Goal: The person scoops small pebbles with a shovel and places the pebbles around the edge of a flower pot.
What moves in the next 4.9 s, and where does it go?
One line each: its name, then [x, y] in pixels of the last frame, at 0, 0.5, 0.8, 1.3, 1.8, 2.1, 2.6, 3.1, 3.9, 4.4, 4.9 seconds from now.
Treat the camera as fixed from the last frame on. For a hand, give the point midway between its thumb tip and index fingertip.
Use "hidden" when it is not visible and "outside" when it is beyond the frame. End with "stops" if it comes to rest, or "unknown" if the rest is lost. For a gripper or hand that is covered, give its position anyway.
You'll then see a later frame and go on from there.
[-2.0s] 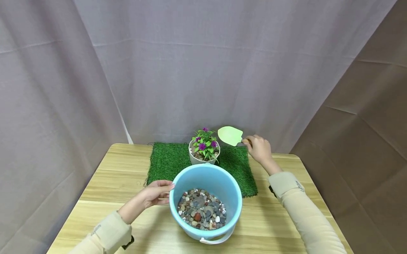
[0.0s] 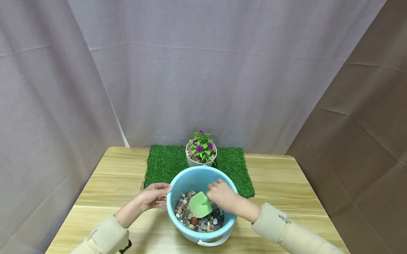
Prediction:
light green shovel with wooden handle: [202, 203] [199, 208] [198, 208] [194, 207] [196, 199] [198, 196] [200, 190] [202, 180] [218, 165] [231, 157] [233, 149]
scoop of small brown pebbles: hidden hidden hidden [182, 210] [182, 204] [185, 200] [187, 193] [190, 180] [207, 163] [219, 153] [223, 146]
right hand: [218, 196] [218, 203] [217, 202] [214, 201] [215, 193] [219, 191] [222, 186] [225, 178] [240, 167] [249, 158] [249, 152]

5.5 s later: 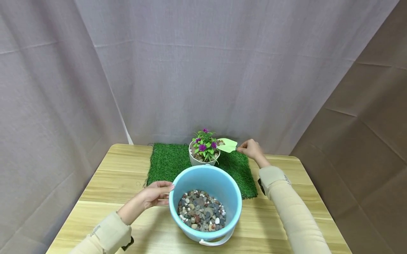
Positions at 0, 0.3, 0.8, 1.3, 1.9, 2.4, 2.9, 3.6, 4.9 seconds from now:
light green shovel with wooden handle: [230, 146] [228, 145] [223, 142] [217, 139] [219, 135] [226, 130] [224, 135] [209, 185] hidden
right hand: [245, 150] [242, 148] [238, 145] [232, 141] [235, 136] [243, 133] [245, 137] [230, 179] unknown

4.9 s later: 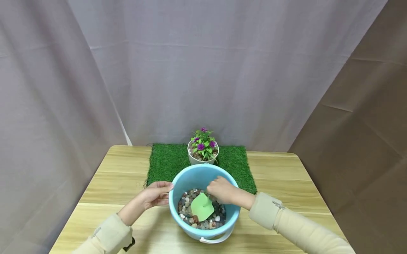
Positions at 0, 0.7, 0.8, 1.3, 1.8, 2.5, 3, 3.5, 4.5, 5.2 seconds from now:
light green shovel with wooden handle: hidden [197, 203] [197, 201] [198, 195] [203, 182] [213, 172] [227, 165] [234, 160] [231, 160] [220, 160]
scoop of a few tan and dark pebbles: hidden [184, 212] [182, 209] [181, 203] [186, 186] [197, 173] [211, 164] [219, 158] [217, 156] [208, 157]

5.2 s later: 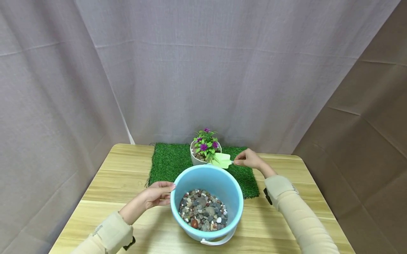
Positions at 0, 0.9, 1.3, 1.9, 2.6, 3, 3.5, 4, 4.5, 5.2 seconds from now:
light green shovel with wooden handle: [223, 161] [216, 157] [217, 156] [225, 155] [231, 156] [225, 169] [216, 195] [210, 213] stops
right hand: [240, 162] [234, 158] [235, 157] [245, 156] [253, 156] [248, 168] [241, 189] [229, 204] [228, 201] [228, 200]

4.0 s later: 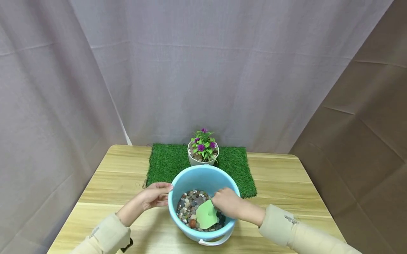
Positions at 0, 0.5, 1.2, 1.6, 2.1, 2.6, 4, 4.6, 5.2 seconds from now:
light green shovel with wooden handle: [207, 213] [207, 211] [205, 212] [205, 212] [195, 211] [194, 204] [206, 170] [223, 159] [234, 163]
scoop of pebbles with a large red stone: hidden hidden hidden hidden [181, 213] [180, 208] [192, 168] [210, 155] [220, 158]
right hand: [227, 204] [225, 201] [225, 200] [225, 201] [213, 204] [214, 196] [230, 168] [245, 160] [254, 163]

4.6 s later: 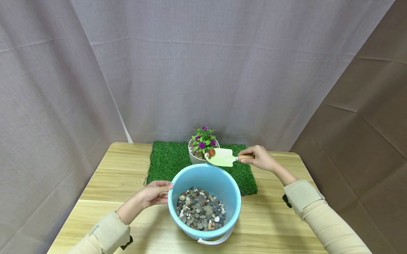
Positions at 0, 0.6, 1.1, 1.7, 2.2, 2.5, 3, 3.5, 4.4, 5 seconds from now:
light green shovel with wooden handle: [224, 157] [235, 161] [240, 166] [226, 168] [219, 164] [215, 162] [210, 157] [205, 153] [211, 167] [208, 191]
scoop of pebbles with a large red stone: [211, 153] [221, 156] [228, 161] [214, 163] [207, 160] [202, 158] [198, 154] hidden hidden hidden
right hand: [246, 158] [255, 161] [260, 166] [245, 169] [237, 166] [232, 163] [227, 159] [225, 154] [233, 167] [232, 188]

